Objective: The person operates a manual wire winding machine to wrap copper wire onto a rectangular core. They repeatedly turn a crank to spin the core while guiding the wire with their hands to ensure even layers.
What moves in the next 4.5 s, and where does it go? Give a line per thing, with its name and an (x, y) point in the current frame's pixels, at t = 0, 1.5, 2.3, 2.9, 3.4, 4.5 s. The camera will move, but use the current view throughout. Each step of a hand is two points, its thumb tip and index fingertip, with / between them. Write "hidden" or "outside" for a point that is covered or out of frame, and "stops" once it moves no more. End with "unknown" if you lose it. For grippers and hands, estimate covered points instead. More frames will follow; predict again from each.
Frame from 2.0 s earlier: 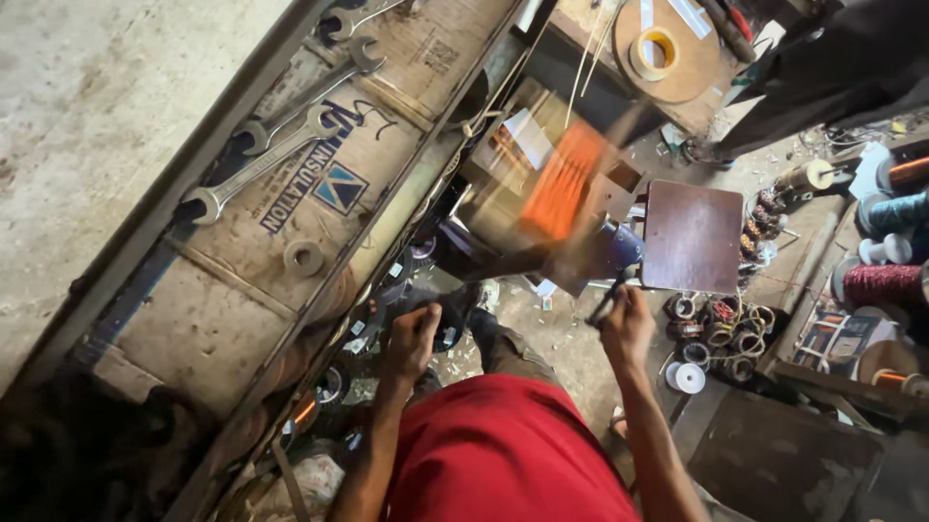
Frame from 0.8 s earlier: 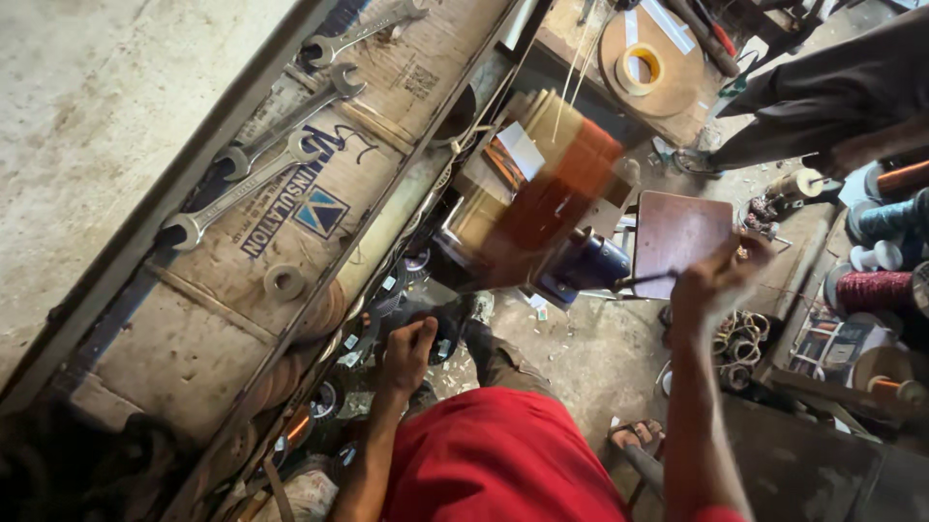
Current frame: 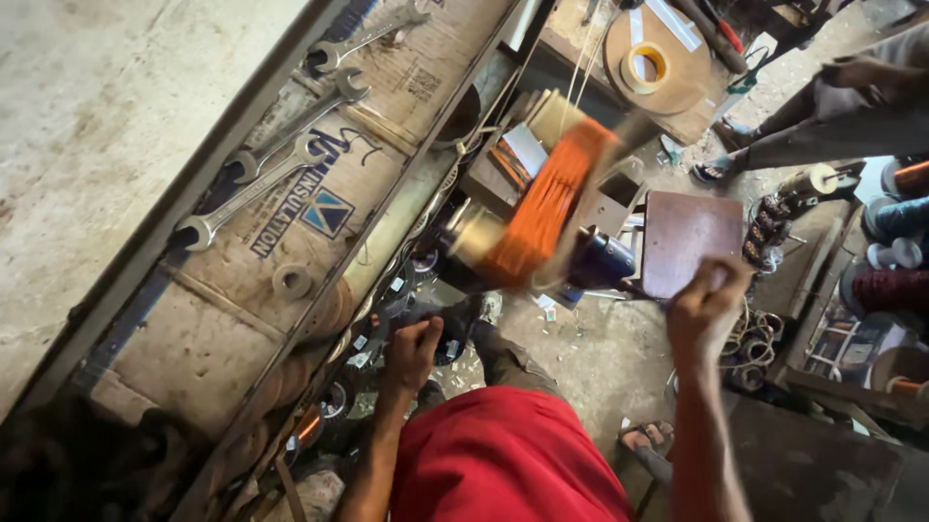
black metal crank handle: (659, 300) (601, 313) (612, 288) (668, 258) (606, 304) (626, 288)
right hand: (707, 268)/(708, 261) (610, 301)/(607, 295) (603, 274)/(618, 264) (708, 250)/(704, 238) (584, 308)/(587, 309) (603, 277)/(601, 259)

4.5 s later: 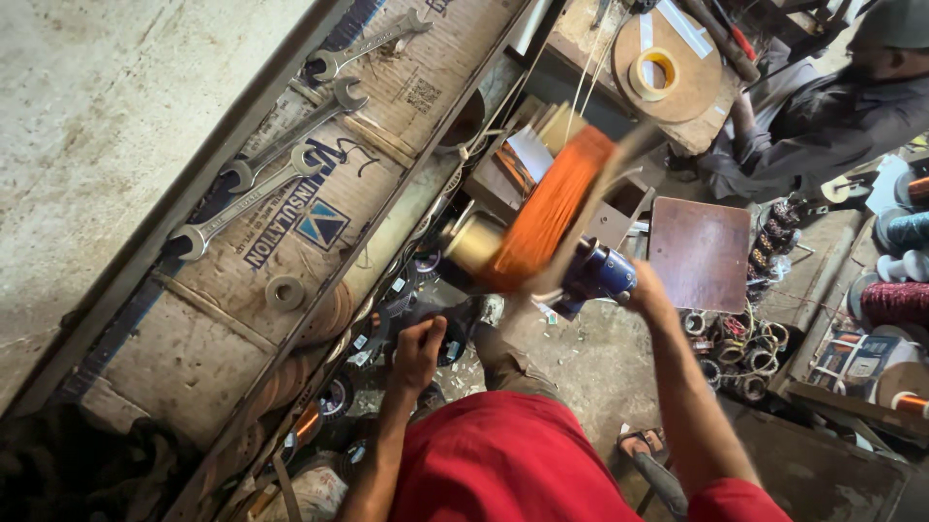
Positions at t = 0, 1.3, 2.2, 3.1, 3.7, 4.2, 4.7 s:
wooden winding former with copper coil: (555, 207) (545, 222) (555, 219) (537, 240) (540, 224) (554, 220) (579, 218)
black metal crank handle: (627, 294) (658, 276) hidden hidden hidden (612, 350) (612, 350)
left hand: (441, 318)/(434, 346) (442, 316)/(434, 340) (452, 309)/(438, 334) (469, 287)/(464, 298) (456, 288)/(439, 306) (463, 212)/(467, 201) (479, 115)/(466, 85)
right hand: (603, 283)/(602, 264) (651, 288)/(656, 238) (570, 259)/(588, 243) (577, 260)/(586, 232) (567, 258)/(594, 215) (624, 235)/(611, 210) (599, 114)/(592, 118)

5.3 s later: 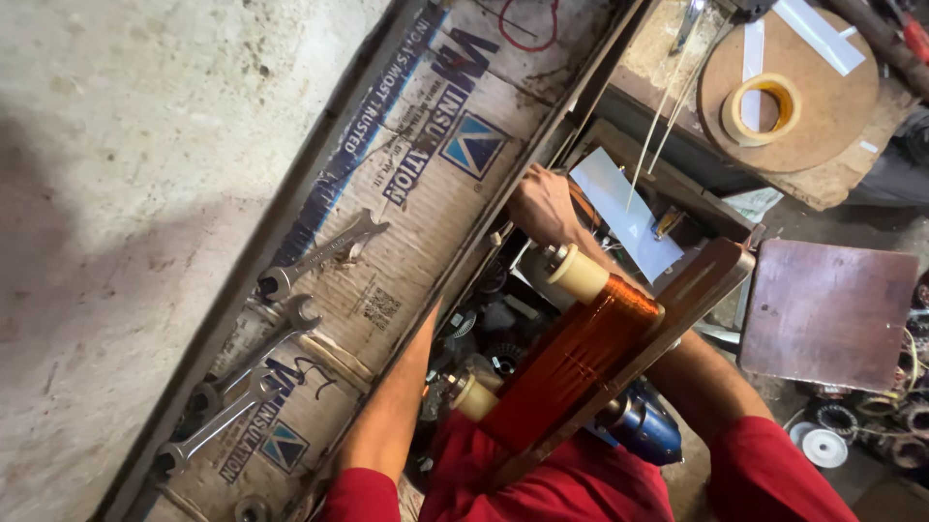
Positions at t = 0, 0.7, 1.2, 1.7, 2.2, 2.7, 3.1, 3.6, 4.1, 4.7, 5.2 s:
short copper tie wire: hidden (571, 202) (697, 289) (619, 410) (591, 415) (573, 401) (550, 389) (545, 379) (550, 382) (539, 382) (536, 393)
left hand: (462, 229)/(446, 205) (458, 222)/(450, 202) (529, 306)/(535, 290) (567, 379)/(572, 337) (550, 378)/(564, 343) (537, 366)/(552, 353) (530, 381)/(542, 374) (544, 373)/(546, 357) (528, 378)/(549, 361) (532, 364)/(521, 325) (531, 377)/(497, 348)
right hand: (517, 188)/(513, 185) (575, 204)/(571, 207) (724, 290)/(716, 287) (689, 455)/(687, 443) (627, 461)/(630, 457) (589, 447)/(596, 445) (565, 399)/(564, 385) (554, 392)/(561, 386) (558, 392)/(565, 379) (546, 403)/(553, 392) (548, 397)/(556, 382)

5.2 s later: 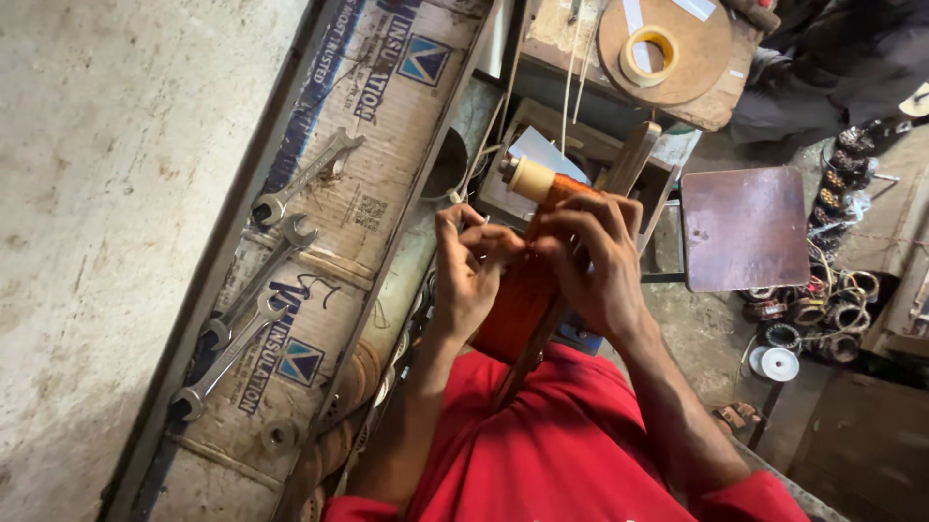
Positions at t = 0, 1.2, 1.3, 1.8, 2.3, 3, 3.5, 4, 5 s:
wooden winding former with copper coil: (533, 271) (533, 271) (537, 273) (524, 270) (542, 266) (548, 278) (503, 268) (507, 257) (560, 210)
black metal crank handle: (636, 342) (636, 342) (636, 342) (636, 342) (636, 342) (636, 342) (636, 342) (636, 342) (616, 320)
short copper tie wire: (528, 248) (553, 267) hidden hidden hidden hidden hidden hidden hidden
left hand: (520, 243)/(485, 222) (538, 267)/(514, 240) (518, 274)/(495, 231) (461, 331)/(467, 302) (476, 340)/(481, 364) (492, 349)/(502, 344) (472, 348)/(483, 337) (463, 341)/(478, 349) (449, 407)/(454, 428)
right hand: (540, 244)/(543, 224) (561, 237)/(567, 222) (558, 207)/(562, 185) (525, 175)/(525, 153) (550, 156)/(551, 151) (552, 181)/(559, 166) (643, 268)/(603, 290) (646, 430)/(641, 438) (595, 322)/(630, 305)

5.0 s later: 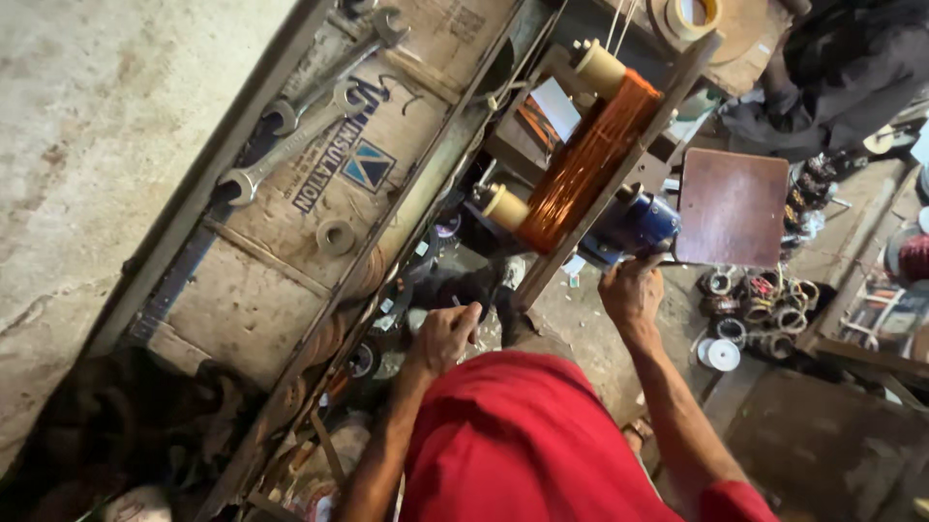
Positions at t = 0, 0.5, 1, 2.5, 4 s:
wooden winding former with copper coil: (591, 162) (618, 152) (592, 159) (605, 159) (600, 156)
black metal crank handle: (633, 264) (645, 259) (675, 244) (688, 213) (701, 248)
right hand: (615, 261)/(654, 248) (608, 288)/(654, 266) (738, 210)/(709, 232) (724, 179)/(722, 177) (783, 218)/(764, 214)

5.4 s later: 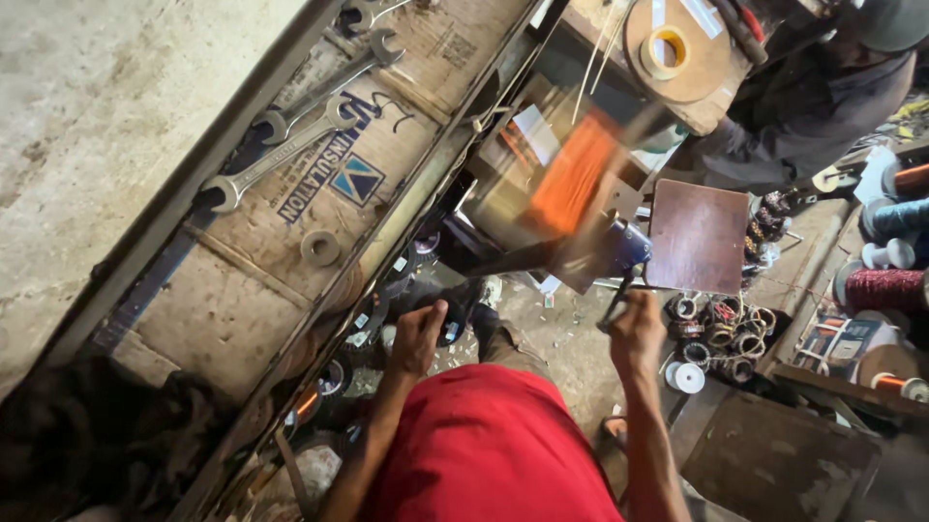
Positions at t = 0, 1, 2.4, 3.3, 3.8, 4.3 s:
wooden winding former with copper coil: (578, 177) (575, 188) stops
black metal crank handle: (617, 300) (662, 291) (613, 304) (621, 309) (652, 275) (628, 308)
right hand: (640, 296)/(632, 296) (721, 274)/(706, 266) (629, 291)/(636, 288) (652, 299)/(651, 297) (708, 214)/(708, 216) (676, 295)/(670, 292)

